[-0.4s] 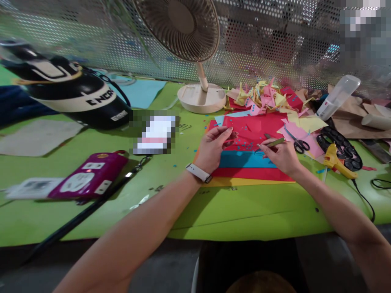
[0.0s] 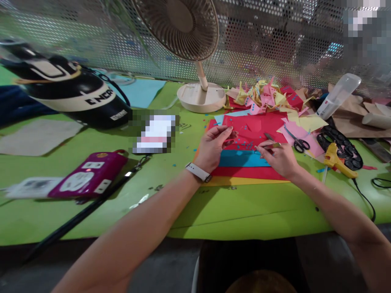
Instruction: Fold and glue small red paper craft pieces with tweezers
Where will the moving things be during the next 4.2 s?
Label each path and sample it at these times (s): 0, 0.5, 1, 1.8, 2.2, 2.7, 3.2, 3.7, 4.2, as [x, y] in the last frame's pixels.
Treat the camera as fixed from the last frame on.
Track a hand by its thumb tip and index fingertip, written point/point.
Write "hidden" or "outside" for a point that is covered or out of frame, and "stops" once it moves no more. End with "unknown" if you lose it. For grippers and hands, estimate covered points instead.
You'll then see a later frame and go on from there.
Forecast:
metal tweezers: [271, 146] [272, 143] [272, 142] [276, 137] [276, 137] [277, 135] [281, 133] [284, 131] [274, 141]
small red paper craft piece: [233, 135] [234, 136] [235, 137] [235, 137] [236, 138] [236, 138] [241, 139] [250, 144] [237, 139]
left hand: [234, 128]/[231, 129] [234, 128]/[232, 129] [236, 130]/[233, 132] [237, 131]/[234, 132] [237, 131]/[234, 132] [237, 132]/[234, 132] [242, 135]/[239, 135] [250, 141]/[246, 142] [238, 132]/[236, 134]
right hand: [257, 148]/[257, 155] [260, 144]/[259, 150] [259, 144]/[260, 150] [264, 135]/[266, 141] [264, 135]/[266, 140] [265, 134]/[267, 138] [269, 129]/[270, 134] [273, 127]/[273, 132] [257, 144]/[260, 148]

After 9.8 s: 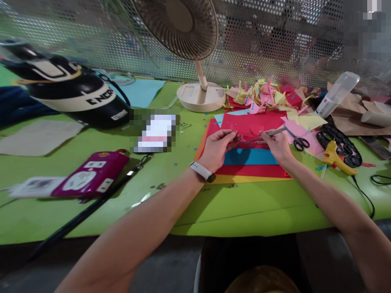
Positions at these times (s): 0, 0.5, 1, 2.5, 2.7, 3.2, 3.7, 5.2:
metal tweezers: [269, 134] [269, 135] [269, 135] [264, 138] [263, 138] [265, 136] [270, 135] [282, 131]
small red paper craft piece: [238, 138] [237, 137] [238, 137] [239, 138] [239, 137] [239, 137] [238, 137] [250, 138]
left hand: [238, 132]/[234, 132] [238, 133]/[235, 132] [238, 133]/[235, 132] [238, 132]/[235, 133] [238, 132]/[235, 132] [238, 132]/[235, 133] [238, 131]/[235, 133] [253, 141]/[249, 141]
right hand: [259, 131]/[260, 136] [258, 131]/[259, 136] [258, 131]/[258, 135] [252, 138]/[252, 141] [252, 138]/[252, 142] [255, 134]/[254, 139] [259, 132]/[259, 136] [270, 129]/[268, 131]

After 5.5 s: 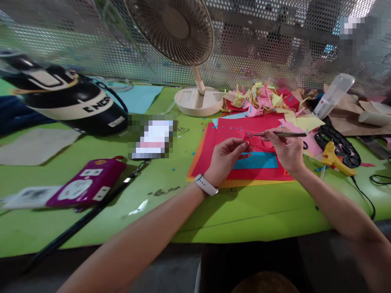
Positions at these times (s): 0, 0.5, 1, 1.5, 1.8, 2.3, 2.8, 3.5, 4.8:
metal tweezers: [279, 134] [279, 135] [280, 134] [280, 134] [281, 135] [285, 135] [275, 181] stops
yellow hot glue gun: [334, 159] [334, 159] [334, 159] [334, 159] [334, 159] [334, 159] [334, 159] [330, 155] [275, 149]
small red paper craft piece: [247, 141] [247, 141] [248, 142] [249, 142] [249, 142] [240, 141] [238, 140] [239, 139] [246, 142]
left hand: [250, 144]/[246, 144] [250, 144]/[246, 144] [250, 145]/[247, 144] [250, 144]/[247, 144] [251, 145]/[247, 145] [242, 137]/[239, 138] [239, 135]/[237, 135] [240, 135]/[239, 134] [246, 139]/[245, 140]
right hand: [266, 132]/[264, 135] [266, 132]/[265, 134] [266, 131]/[265, 136] [266, 132]/[265, 136] [266, 133]/[265, 136] [268, 140]/[266, 140] [289, 166]/[272, 162] [331, 161]/[334, 154] [262, 158]/[267, 164]

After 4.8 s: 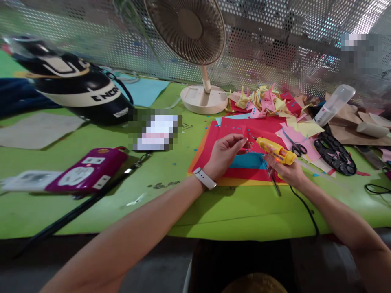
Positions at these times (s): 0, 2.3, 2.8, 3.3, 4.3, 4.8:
yellow hot glue gun: [276, 151] [276, 151] [275, 151] [275, 151] [323, 163] [327, 166]
small red paper craft piece: [248, 142] [249, 143] [249, 143] [248, 143] [235, 138] [232, 137]
left hand: [249, 139]/[247, 141] [250, 141]/[248, 141] [249, 141]/[248, 141] [249, 141]/[248, 142] [236, 131]/[234, 131] [232, 130]/[230, 130]
right hand: [263, 159]/[267, 166] [263, 156]/[263, 164] [262, 158]/[265, 164] [263, 157]/[266, 166] [320, 170]/[325, 162] [280, 179]/[268, 179]

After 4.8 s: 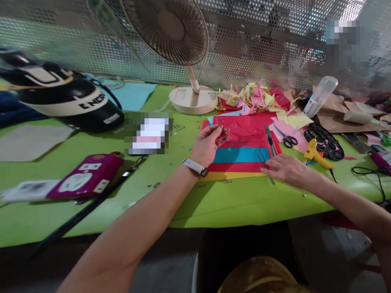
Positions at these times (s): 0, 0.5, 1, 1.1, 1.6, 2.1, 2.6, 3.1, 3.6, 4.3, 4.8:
metal tweezers: [267, 168] [260, 144] [263, 141] [259, 136] [255, 134] [256, 133] [253, 127] [255, 132] [250, 135] stops
right hand: [273, 169]/[262, 171] [268, 145]/[266, 146] [258, 145]/[260, 149] [255, 140]/[256, 142] [251, 137]/[252, 136] [252, 136]/[254, 137] [249, 133]/[253, 135] [248, 136]/[248, 138] [244, 139]/[245, 142] stops

